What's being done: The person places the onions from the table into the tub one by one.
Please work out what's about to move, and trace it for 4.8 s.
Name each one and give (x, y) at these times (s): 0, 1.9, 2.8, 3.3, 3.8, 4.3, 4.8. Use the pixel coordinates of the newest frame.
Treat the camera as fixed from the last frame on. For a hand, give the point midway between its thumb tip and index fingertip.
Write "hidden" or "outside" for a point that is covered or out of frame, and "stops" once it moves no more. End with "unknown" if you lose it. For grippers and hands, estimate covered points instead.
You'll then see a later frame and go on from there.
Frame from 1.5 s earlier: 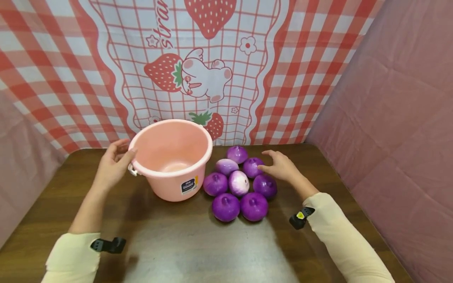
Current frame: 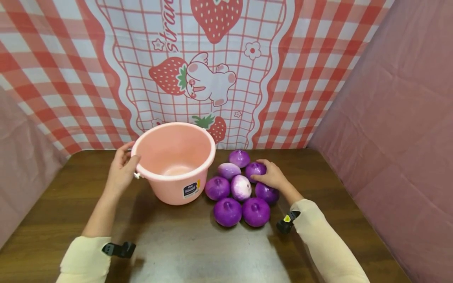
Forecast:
purple onion: (256, 171) (258, 157) (247, 148) (242, 146) (234, 143) (223, 141) (212, 142)
right hand: (258, 168) (264, 154) (253, 146) (247, 143) (239, 140) (229, 136) (217, 137)

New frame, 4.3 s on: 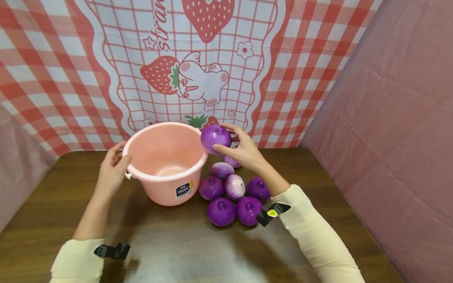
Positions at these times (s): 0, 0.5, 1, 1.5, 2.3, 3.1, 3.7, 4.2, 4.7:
purple onion: (216, 140) (206, 142) (196, 140) (187, 139) (172, 142) (163, 141) (160, 142) (162, 148) (163, 151)
right hand: (222, 136) (210, 137) (200, 136) (192, 135) (177, 137) (168, 134) (162, 138) (164, 143) (163, 149)

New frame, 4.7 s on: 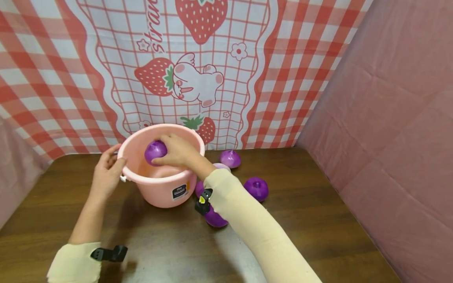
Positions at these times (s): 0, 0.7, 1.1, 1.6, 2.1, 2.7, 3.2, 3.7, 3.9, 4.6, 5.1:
purple onion: (156, 153) (157, 155) (157, 157) (173, 172) stops
right hand: (159, 150) (159, 155) (159, 156) (159, 156) (159, 155) (158, 151) (159, 150) (165, 148) (166, 147) (179, 142) (194, 142)

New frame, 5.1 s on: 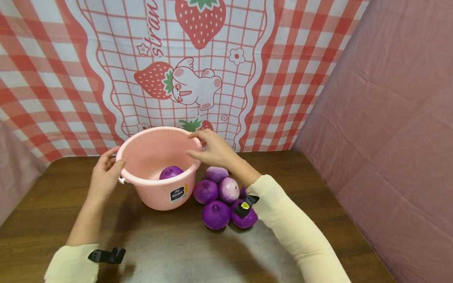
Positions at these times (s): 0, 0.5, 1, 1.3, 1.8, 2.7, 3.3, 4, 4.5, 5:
right hand: (192, 145) (206, 147) (220, 151) (227, 156) (240, 163) (253, 180) (255, 187) (255, 189) (257, 188) (257, 181)

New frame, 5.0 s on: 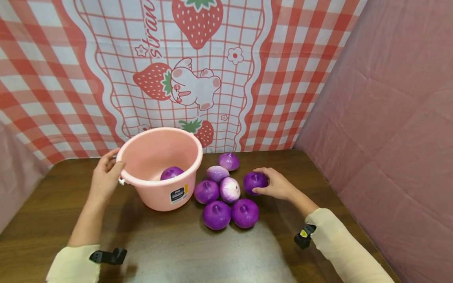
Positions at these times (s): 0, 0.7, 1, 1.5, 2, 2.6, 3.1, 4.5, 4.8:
dark purple onion: (256, 183) (255, 178) (254, 176) (252, 173) (250, 167) (243, 163) (237, 159) (220, 149) (215, 147)
right hand: (257, 181) (257, 176) (257, 174) (255, 171) (252, 166) (246, 161) (241, 157) (224, 147) (219, 145)

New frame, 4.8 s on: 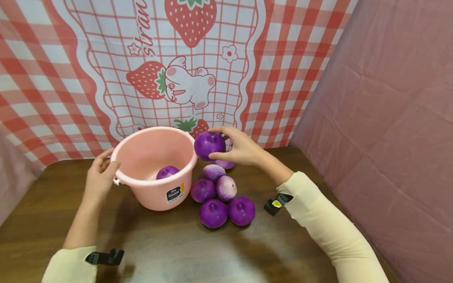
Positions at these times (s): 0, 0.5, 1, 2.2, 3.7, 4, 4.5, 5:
dark purple onion: (210, 145) (203, 145) (194, 145) (174, 151) (159, 154) (157, 154) (156, 154) (153, 152)
right hand: (214, 143) (206, 143) (197, 143) (178, 148) (161, 152) (159, 151) (158, 151) (155, 150)

